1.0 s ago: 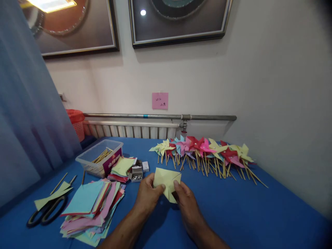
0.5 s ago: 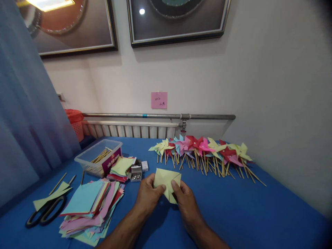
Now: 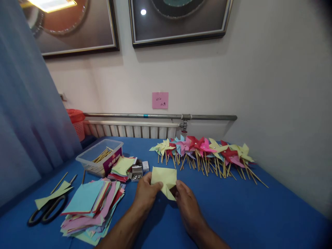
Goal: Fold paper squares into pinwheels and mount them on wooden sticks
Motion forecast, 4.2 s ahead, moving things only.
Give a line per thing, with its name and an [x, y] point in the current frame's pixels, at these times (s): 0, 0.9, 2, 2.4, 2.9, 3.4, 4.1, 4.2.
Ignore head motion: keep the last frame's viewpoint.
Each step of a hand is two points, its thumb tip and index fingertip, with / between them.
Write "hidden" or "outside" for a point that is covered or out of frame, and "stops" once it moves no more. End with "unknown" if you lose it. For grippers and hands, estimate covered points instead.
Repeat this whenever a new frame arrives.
pale yellow pinwheel paper: [165, 183] [166, 182] [168, 184] [169, 184] [169, 185] [169, 185] [173, 186] [173, 186]
left hand: [164, 183]/[163, 175] [165, 185]/[164, 175] [167, 185]/[167, 179] [169, 185]/[167, 179] [169, 185]/[166, 177] [168, 185]/[166, 179] [163, 185]/[169, 188] [165, 186]/[170, 189]
right hand: [175, 178]/[167, 181] [173, 178]/[173, 190] [169, 182]/[165, 180] [168, 183]/[166, 180] [167, 183]/[165, 181] [167, 184]/[166, 180] [168, 185]/[167, 182] [168, 186]/[167, 182]

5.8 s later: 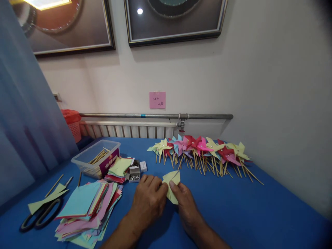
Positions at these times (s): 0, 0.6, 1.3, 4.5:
left hand: [165, 188]/[166, 191] [159, 180]/[160, 182] [168, 191]/[165, 181] [161, 185]/[165, 190]
right hand: [168, 181]/[164, 182] [167, 182]/[165, 179] stops

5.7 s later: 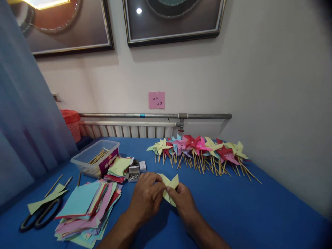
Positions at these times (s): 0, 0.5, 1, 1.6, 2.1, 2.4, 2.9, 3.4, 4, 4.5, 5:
pale yellow pinwheel paper: [169, 187] [169, 187] [168, 186] [165, 189] [165, 189] [165, 189] [166, 187] [163, 189] [162, 190] [165, 188] [166, 187]
left hand: [161, 186]/[166, 189] [160, 187]/[167, 189] [158, 182]/[164, 185] [164, 189]/[163, 188] [164, 188]/[162, 190] [162, 183]/[159, 185] [133, 175]/[132, 177] [134, 176]/[134, 178] [132, 175]/[132, 178] [134, 172]/[134, 176] [150, 189]/[150, 192]

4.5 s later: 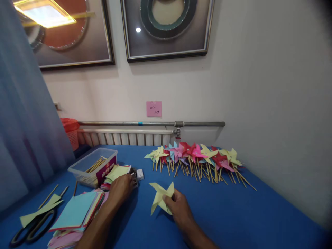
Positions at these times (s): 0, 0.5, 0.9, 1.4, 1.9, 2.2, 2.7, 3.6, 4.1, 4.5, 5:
small metal thumbtack: hidden hidden [148, 201] [148, 202] [147, 201] [146, 200] hidden hidden hidden [162, 193] [162, 193]
left hand: [131, 180]/[131, 184] [147, 198]/[147, 201] [144, 195]/[148, 199] [142, 203]/[149, 206] [143, 201]/[148, 203] [140, 198]/[145, 200] [143, 201]/[147, 203] [144, 197]/[146, 199] [150, 190]/[150, 192] [161, 192]/[162, 194] [160, 192]/[162, 197]
right hand: [161, 194]/[159, 191] [162, 192]/[160, 191] [165, 188]/[163, 186] [165, 188]/[164, 186] [165, 189]/[163, 186] [165, 189]/[163, 187] [164, 189]/[162, 186] [163, 190]/[162, 187] [165, 189]/[164, 186] [165, 187]/[164, 185] [162, 188]/[163, 186]

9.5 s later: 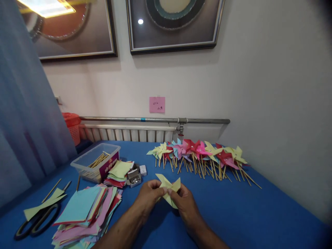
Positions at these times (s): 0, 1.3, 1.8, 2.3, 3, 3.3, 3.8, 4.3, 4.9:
left hand: [170, 186]/[164, 190] [168, 191]/[162, 192] [168, 192]/[163, 193] [168, 192]/[164, 193] [168, 191]/[165, 193] [169, 186]/[162, 192] [167, 182]/[161, 191] [167, 182]/[161, 190] [159, 181]/[163, 180]

